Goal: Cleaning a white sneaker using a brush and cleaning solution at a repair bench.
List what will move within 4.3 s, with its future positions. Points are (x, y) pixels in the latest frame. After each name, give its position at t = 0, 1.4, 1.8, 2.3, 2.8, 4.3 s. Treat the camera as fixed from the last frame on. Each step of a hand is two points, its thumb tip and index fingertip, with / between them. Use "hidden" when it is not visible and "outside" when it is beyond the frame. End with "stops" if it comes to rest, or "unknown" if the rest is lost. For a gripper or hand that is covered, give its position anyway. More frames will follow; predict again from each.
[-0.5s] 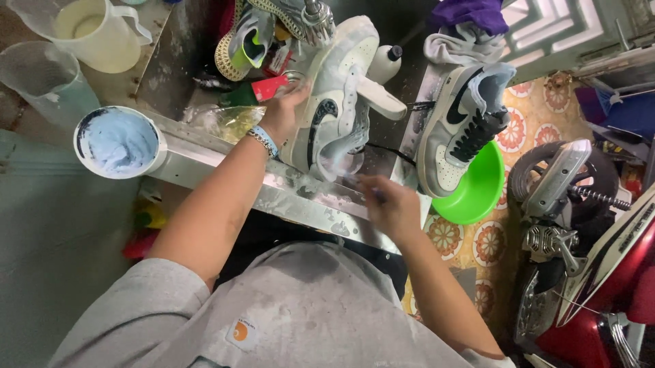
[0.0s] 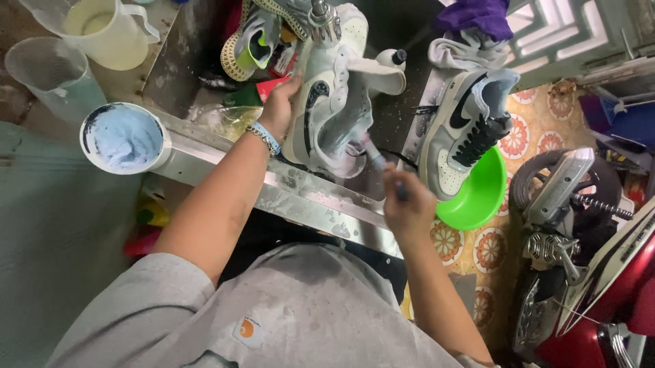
white sneaker with black swoosh, unlaced: (333, 97) (330, 100) (327, 99) (340, 119) (341, 111) (346, 125)
blue and pink toothbrush: (377, 158) (154, 141) (373, 126) (357, 176) (358, 182) (371, 144)
left hand: (314, 69)/(319, 75) (291, 77)/(291, 87) (301, 67)/(308, 82) (333, 86)/(333, 82) (329, 79)/(336, 81) (333, 96)/(350, 106)
right hand: (385, 177)/(384, 176) (181, 130)/(196, 145) (390, 146)/(383, 151) (375, 190)/(372, 186) (369, 195)/(370, 186) (379, 170)/(380, 160)

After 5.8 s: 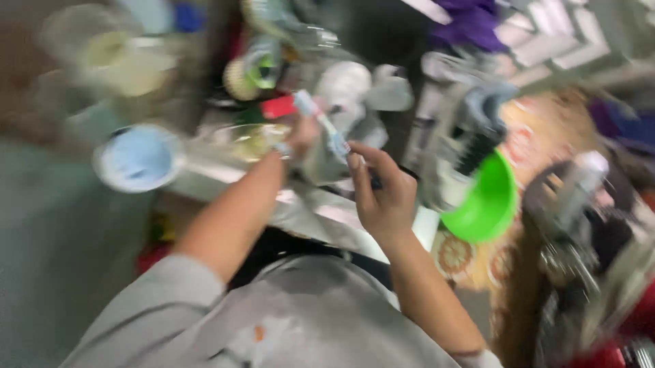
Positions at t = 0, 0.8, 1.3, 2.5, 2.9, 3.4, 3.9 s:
white sneaker with black swoosh, unlaced: (343, 118) (348, 122) (341, 129) (341, 128) (338, 125) (326, 83) (355, 25)
blue and pink toothbrush: (333, 133) (163, 167) (424, 111) (415, 116) (422, 118) (359, 144) (350, 147)
left hand: (328, 116)/(330, 106) (315, 97)/(326, 109) (326, 100)/(339, 104) (325, 103)/(342, 111) (321, 97)/(336, 106) (290, 64)/(302, 76) (337, 31)/(337, 37)
right hand: (353, 162)/(350, 151) (179, 158)/(197, 169) (429, 141)/(432, 131) (425, 139)/(428, 131) (422, 145)/(427, 134) (367, 155)/(364, 146) (359, 160)/(354, 152)

